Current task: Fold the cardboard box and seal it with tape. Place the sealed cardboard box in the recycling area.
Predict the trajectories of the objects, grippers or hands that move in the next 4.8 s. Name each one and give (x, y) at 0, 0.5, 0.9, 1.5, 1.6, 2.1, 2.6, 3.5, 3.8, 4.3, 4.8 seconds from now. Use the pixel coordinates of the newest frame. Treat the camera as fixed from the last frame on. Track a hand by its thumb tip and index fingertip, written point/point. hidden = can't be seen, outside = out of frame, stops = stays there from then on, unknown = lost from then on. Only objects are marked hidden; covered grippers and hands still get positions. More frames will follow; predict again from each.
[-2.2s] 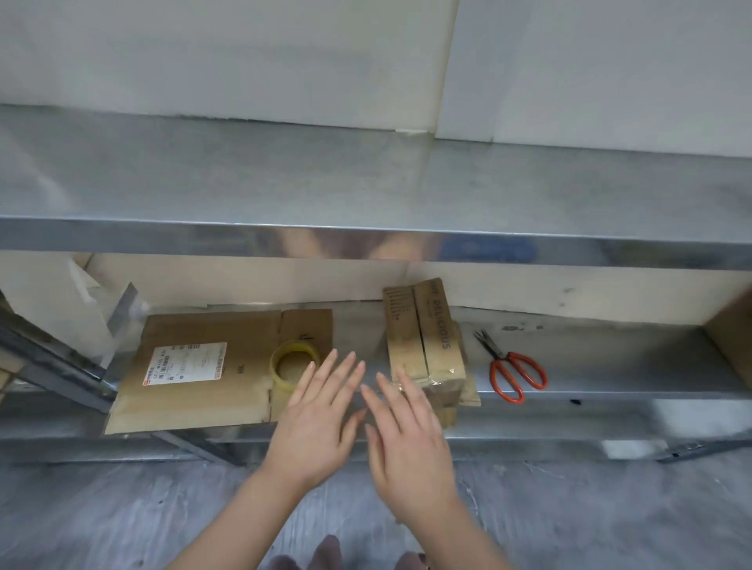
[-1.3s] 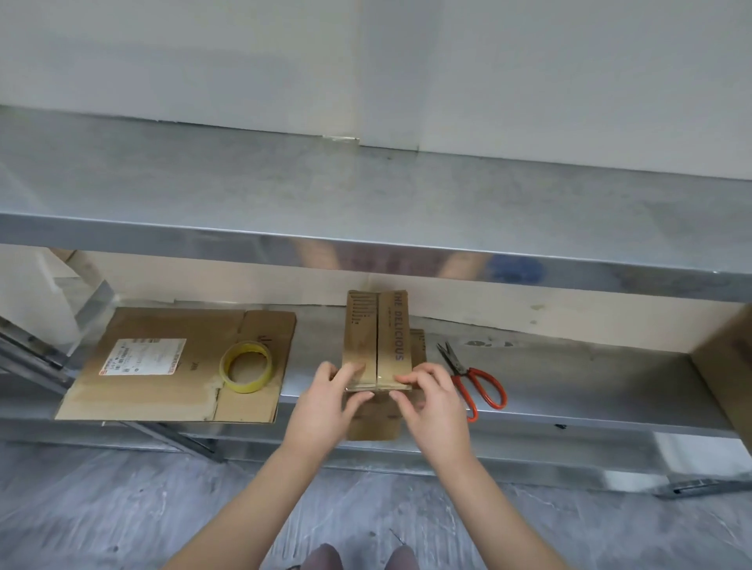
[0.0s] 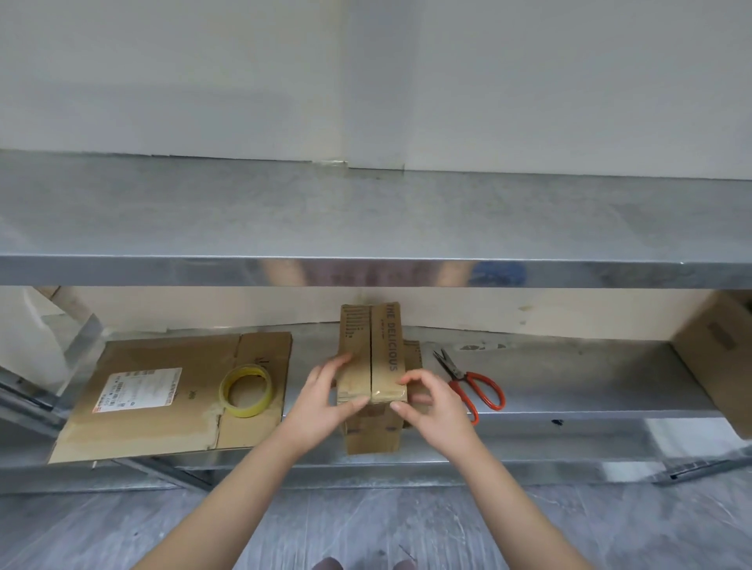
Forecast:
small printed cardboard box: (372, 367) (369, 393) (372, 375) (379, 363) (378, 365) (377, 363) (451, 374) (693, 377) (680, 369) (667, 359) (676, 356)
left hand: (368, 398)/(353, 353) (353, 383)/(333, 367) (332, 323)/(326, 321) (355, 396)/(336, 349) (349, 407)/(335, 361) (337, 420)/(329, 368) (360, 400)/(365, 350) (684, 446)/(677, 390) (729, 429)/(695, 378) (744, 421)/(705, 377) outside/(708, 414)
right hand: (391, 404)/(397, 384) (381, 409)/(401, 374) (415, 370)/(412, 363) (392, 417)/(410, 372) (385, 423)/(404, 378) (366, 417)/(384, 391) (437, 425)/(450, 409) outside outside outside outside

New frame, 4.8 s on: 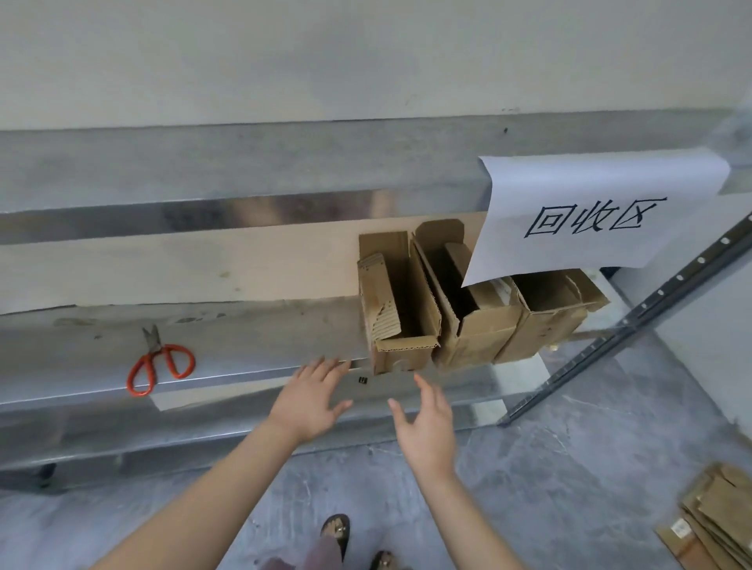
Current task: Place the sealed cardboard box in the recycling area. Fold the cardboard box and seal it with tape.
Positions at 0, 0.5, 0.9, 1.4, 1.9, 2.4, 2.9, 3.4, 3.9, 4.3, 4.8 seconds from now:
left hand: (353, 397)/(348, 358) (166, 436)/(171, 400) outside outside outside outside outside outside outside outside outside
right hand: (393, 396)/(417, 372) (208, 414)/(226, 368) outside outside outside outside outside/(8, 367) outside outside outside outside

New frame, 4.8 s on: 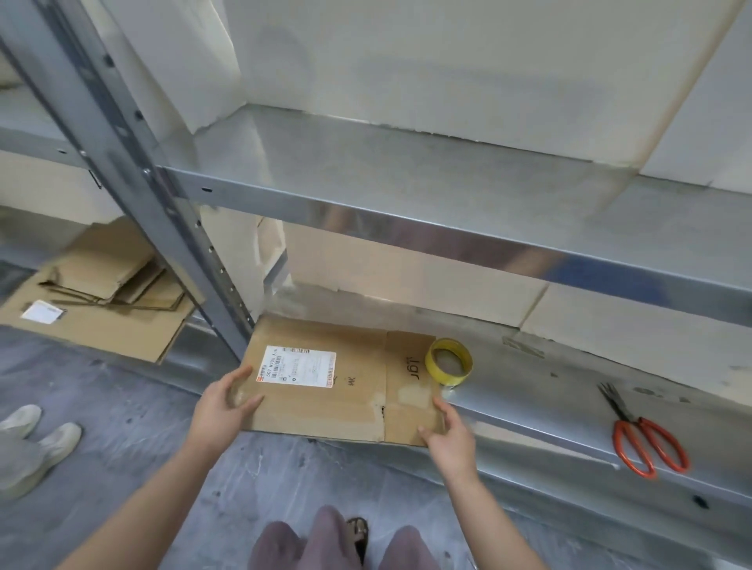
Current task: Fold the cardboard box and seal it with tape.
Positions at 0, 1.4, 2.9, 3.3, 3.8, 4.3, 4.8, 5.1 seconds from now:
larger cardboard box with white label: (341, 381) (577, 394) (628, 399) (636, 406) (622, 405) (607, 402) (590, 408) (579, 402)
left hand: (263, 396)/(252, 367) (498, 419)/(473, 372) (601, 411)/(554, 351) (596, 410)/(575, 361) (572, 394)/(564, 369) (555, 393)/(537, 315) (545, 405)/(535, 355) (551, 405)/(530, 348)
right hand: (419, 427)/(432, 398) (710, 476)/(739, 449) (680, 458)/(705, 442) (715, 445)/outside outside/(720, 428) (703, 432)/outside (687, 443)/(695, 385) (668, 447)/(672, 391)

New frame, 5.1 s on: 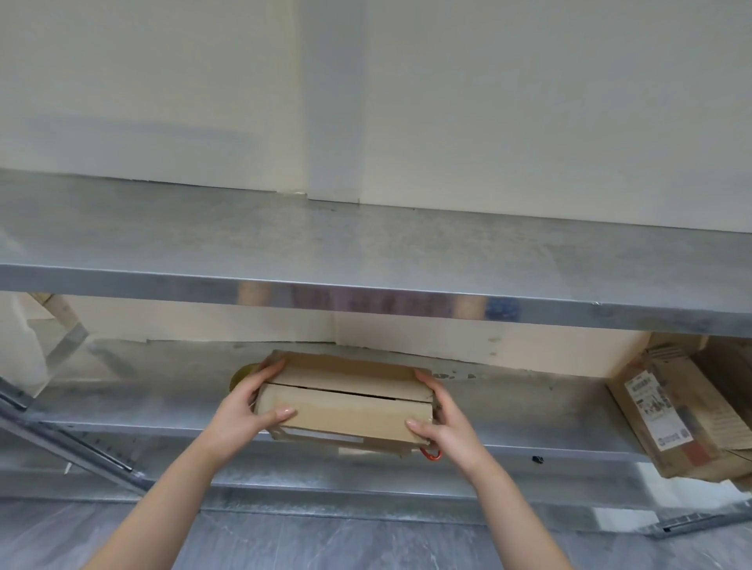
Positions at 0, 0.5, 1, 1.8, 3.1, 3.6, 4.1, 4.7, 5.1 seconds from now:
larger cardboard box with white label: (347, 402) (403, 399) (393, 390) stops
yellowish tape roll: (246, 378) (246, 378) (246, 378) (246, 378) (227, 385) (207, 388) (200, 380) (243, 391) (315, 399)
left hand: (296, 413)/(287, 363) (355, 415)/(347, 353) (348, 389)/(339, 350) (266, 419)/(259, 392) (218, 414)/(213, 404) (207, 414)/(203, 411) (197, 405)/(194, 403) (253, 402)/(257, 390) (339, 402)/(340, 385)
right hand: (403, 424)/(413, 373) (460, 407)/(463, 366) (451, 380)/(460, 355) (333, 417)/(329, 382) (231, 437)/(240, 429) (237, 414)/(245, 418) (244, 409)/(246, 410) (304, 407)/(301, 408) (384, 418)/(385, 421)

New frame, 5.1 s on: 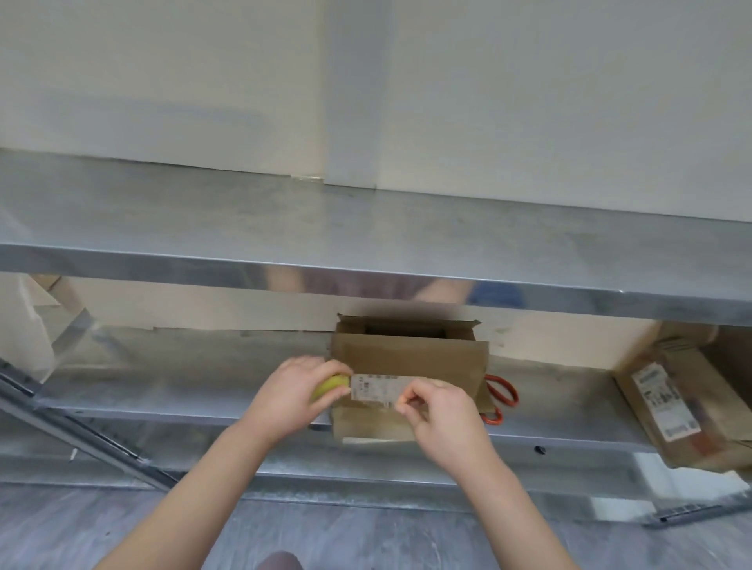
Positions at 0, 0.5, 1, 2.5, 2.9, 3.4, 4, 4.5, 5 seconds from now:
yellowish tape roll: (330, 385) (364, 368) (354, 342) (360, 340) (361, 345) (383, 343) (388, 332) (389, 339) (388, 342)
left hand: (354, 388)/(353, 372) (380, 381)/(378, 353) (371, 351)/(372, 331) (380, 343)/(378, 326) (389, 338)/(382, 329) (400, 331)/(395, 327) (395, 321)/(393, 313) (396, 338)/(381, 331) (392, 349)/(382, 330)
right hand: (399, 404)/(400, 408) (446, 374)/(447, 378) (446, 353)/(444, 355) (473, 339)/(472, 345) (479, 345)/(477, 345) (494, 358)/(490, 359) (507, 346)/(502, 345) (503, 353)/(500, 352) (486, 362)/(487, 353)

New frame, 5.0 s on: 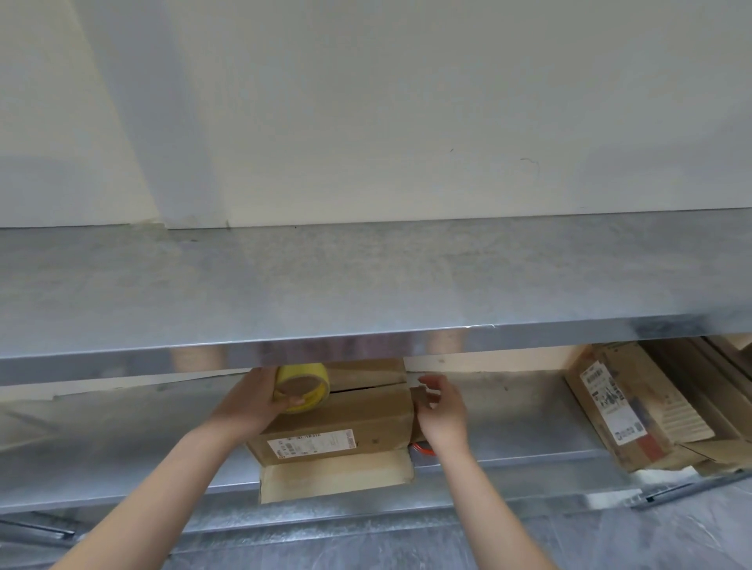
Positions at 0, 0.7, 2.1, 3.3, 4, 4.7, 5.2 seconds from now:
larger cardboard box with white label: (335, 423) (331, 421) (320, 425) (321, 430) stops
yellowish tape roll: (301, 387) (286, 397) (186, 408) (188, 452) (179, 439) (179, 440) (162, 452)
left hand: (305, 395)/(295, 373) (299, 392)/(288, 377) (204, 416)/(205, 392) (209, 446)/(208, 429) (200, 441)/(199, 422) (197, 437)/(195, 421) (184, 444)/(177, 430)
right hand: (416, 390)/(417, 380) (381, 405)/(397, 365) (374, 408)/(386, 366) (369, 416)/(384, 375) (369, 413)/(383, 372) (424, 430)/(427, 403) (456, 433)/(465, 428)

